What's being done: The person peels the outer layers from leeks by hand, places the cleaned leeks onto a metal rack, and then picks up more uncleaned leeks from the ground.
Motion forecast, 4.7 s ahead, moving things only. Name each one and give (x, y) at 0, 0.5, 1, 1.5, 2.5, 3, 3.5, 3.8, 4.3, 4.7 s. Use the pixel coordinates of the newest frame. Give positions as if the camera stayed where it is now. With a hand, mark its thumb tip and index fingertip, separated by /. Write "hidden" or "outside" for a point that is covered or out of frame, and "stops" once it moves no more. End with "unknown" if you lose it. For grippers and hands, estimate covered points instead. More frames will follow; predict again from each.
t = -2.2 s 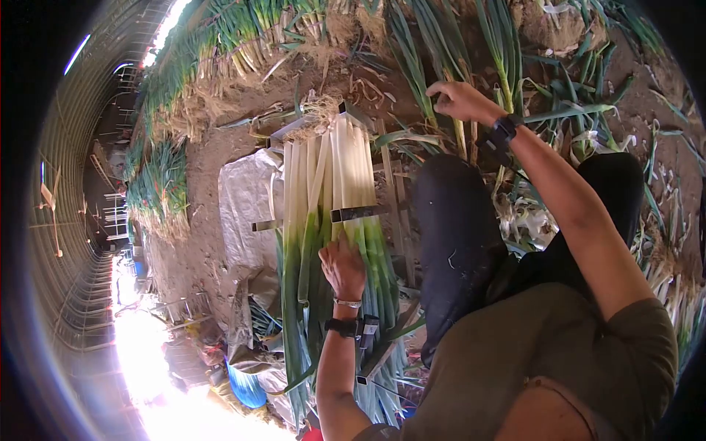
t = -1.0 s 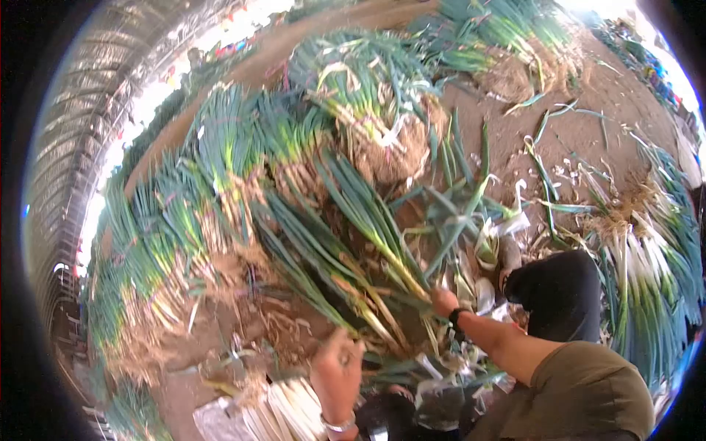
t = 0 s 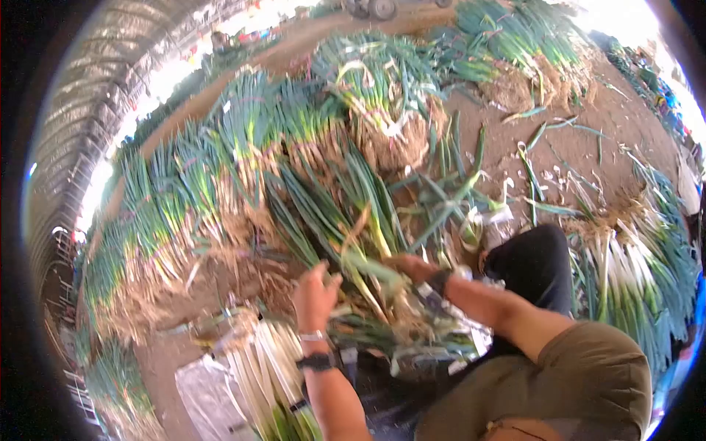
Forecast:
large leek with green leaves: (375, 229) (351, 226) (302, 260) (278, 265) (244, 274) (263, 266) (280, 263) (292, 264) (306, 273) (308, 278)
left hand: (339, 278)/(324, 264) (324, 253)/(317, 245) (314, 247)/(300, 243) (273, 249)/(273, 252) (233, 263)/(242, 256) (249, 254)/(258, 249) (262, 257)/(268, 241) (284, 254)/(280, 243) (305, 260)/(301, 255) (313, 265)/(309, 263)
right hand: (391, 279)/(382, 266) (404, 297)/(385, 286) (362, 303)/(355, 298) (320, 291)/(309, 280) (385, 303)/(376, 294) (338, 287)/(325, 262) (312, 277)/(304, 255) (317, 275)/(311, 256) (332, 290)/(321, 270) (370, 304)/(361, 293)

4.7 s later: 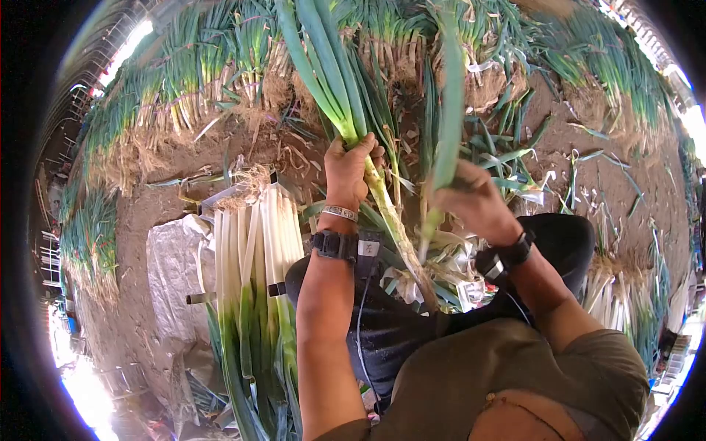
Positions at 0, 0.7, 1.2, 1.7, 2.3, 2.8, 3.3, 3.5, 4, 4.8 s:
large leek with green leaves: (359, 149) (360, 143) (366, 137) (357, 129) (342, 123) (332, 125) (315, 124) (317, 136) (278, 148) (254, 155)
left hand: (372, 136)/(367, 134) (376, 128)/(366, 124) (380, 140)/(362, 120) (366, 124)/(349, 109) (339, 115)/(339, 106) (327, 111)/(326, 106) (307, 112)/(313, 108) (304, 111)/(315, 118) (263, 121)/(270, 127) (238, 126)/(238, 131)
right hand: (436, 194)/(430, 178) (386, 188)/(393, 175) (404, 180)/(406, 170) (413, 169)/(409, 171) (389, 202)/(385, 176) (386, 200)/(394, 190) (410, 176)/(404, 168) (420, 164)/(412, 160) (437, 258)/(430, 252) (439, 220)/(437, 210)

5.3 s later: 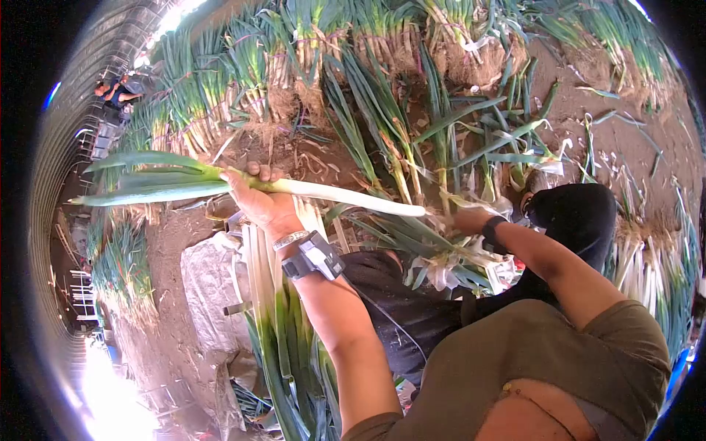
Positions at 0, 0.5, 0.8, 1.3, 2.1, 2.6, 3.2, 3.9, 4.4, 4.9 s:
large leek with green leaves: (252, 182) (292, 146) (305, 140) (331, 134) (349, 156) (352, 159) (355, 144) (291, 161) (271, 179) (267, 186)
left hand: (223, 173)/(233, 160) (263, 141)/(286, 114) (278, 135)/(303, 110) (311, 128)/(315, 108) (359, 137)/(341, 129) (361, 138)/(352, 131) (359, 138)/(354, 123) (262, 143)/(276, 129) (240, 167)/(248, 165) (236, 173)/(240, 182)
right hand: (463, 228)/(463, 225) (364, 158)/(354, 138) (329, 172)/(322, 138) (345, 151)/(351, 136) (388, 213)/(394, 203) (391, 204)/(387, 177) (398, 173)/(401, 161) (433, 190)/(420, 174) (586, 148)/(575, 144) (529, 101)/(529, 84)

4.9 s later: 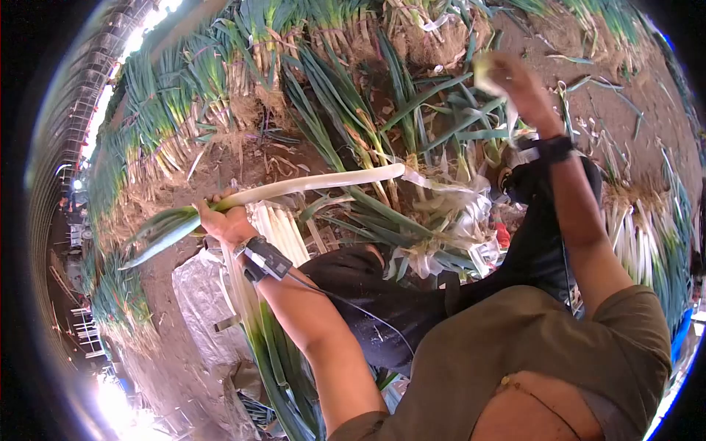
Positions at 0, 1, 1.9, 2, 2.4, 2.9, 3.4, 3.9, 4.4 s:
large leek with green leaves: (232, 202) (249, 158) (225, 188) (230, 185) (230, 187) (255, 169) (225, 192) (197, 352) (264, 329)
left hand: (201, 193)/(205, 202) (239, 153)/(230, 146) (224, 185)/(215, 175) (240, 180)/(224, 167) (217, 179)/(216, 174) (266, 167)/(254, 151) (213, 192)/(205, 194) (183, 353)/(190, 357) (272, 331)/(265, 325)
right hand: (488, 75)/(487, 57) (343, 150)/(344, 143) (481, 103)/(478, 88) (424, 130)/(428, 114) (445, 137)/(448, 137) (390, 169)/(374, 152) (445, 159)/(439, 143) (404, 193)/(396, 176) (421, 203)/(414, 192)

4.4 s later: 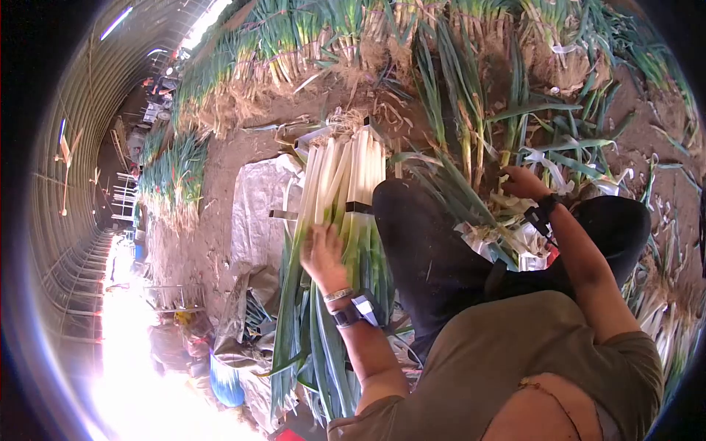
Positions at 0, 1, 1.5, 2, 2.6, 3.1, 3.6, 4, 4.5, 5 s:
large leek with green leaves: (318, 229) (314, 250) (317, 239) (324, 227) stops
leek with a bent leaf: (512, 127) (512, 127) (512, 127) (512, 127) (512, 127) (511, 133) (487, 101) (474, 82) (429, 87) (437, 87)
left hand: (328, 229)/(324, 223) (327, 270)/(313, 254) (331, 258)/(319, 250) (338, 246)/(333, 238) (331, 215)/(320, 205) (427, 95)/(432, 95) (441, 95)/(441, 91) (438, 86)/(440, 85) (443, 75)/(445, 78) (451, 76)/(446, 76)
right hand: (501, 188)/(499, 177) (499, 207)/(497, 195) (499, 208)/(498, 199) (498, 213)/(497, 207) (499, 200)/(499, 196) (496, 192)/(505, 187) (484, 167)/(480, 166) (499, 123)/(485, 124) (475, 176)/(467, 161) (451, 105)/(447, 96)

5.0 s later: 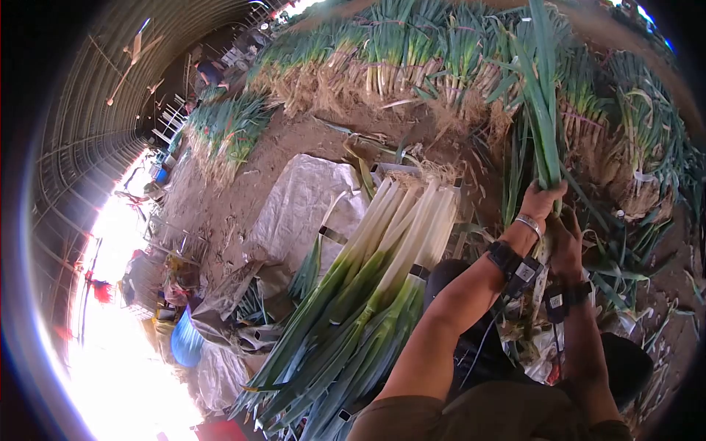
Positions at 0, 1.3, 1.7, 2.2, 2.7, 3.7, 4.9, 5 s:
leek with a bent leaf: (550, 193) (512, 160) (546, 178) (546, 181) (529, 163) (464, 160) (524, 189) (522, 191)
left hand: (564, 185)/(557, 180) (480, 127)/(523, 134) (540, 159)/(547, 154) (552, 161)/(552, 157) (533, 153)/(534, 150) (426, 128)/(442, 129) (511, 148)/(511, 161) (517, 154)/(517, 163)
right hand: (554, 215)/(552, 203) (570, 312)/(576, 301) (547, 203)/(559, 183) (556, 203)/(559, 190) (557, 227)/(553, 215) (601, 314)/(604, 311) (555, 287)/(560, 280) (563, 298)/(568, 291)

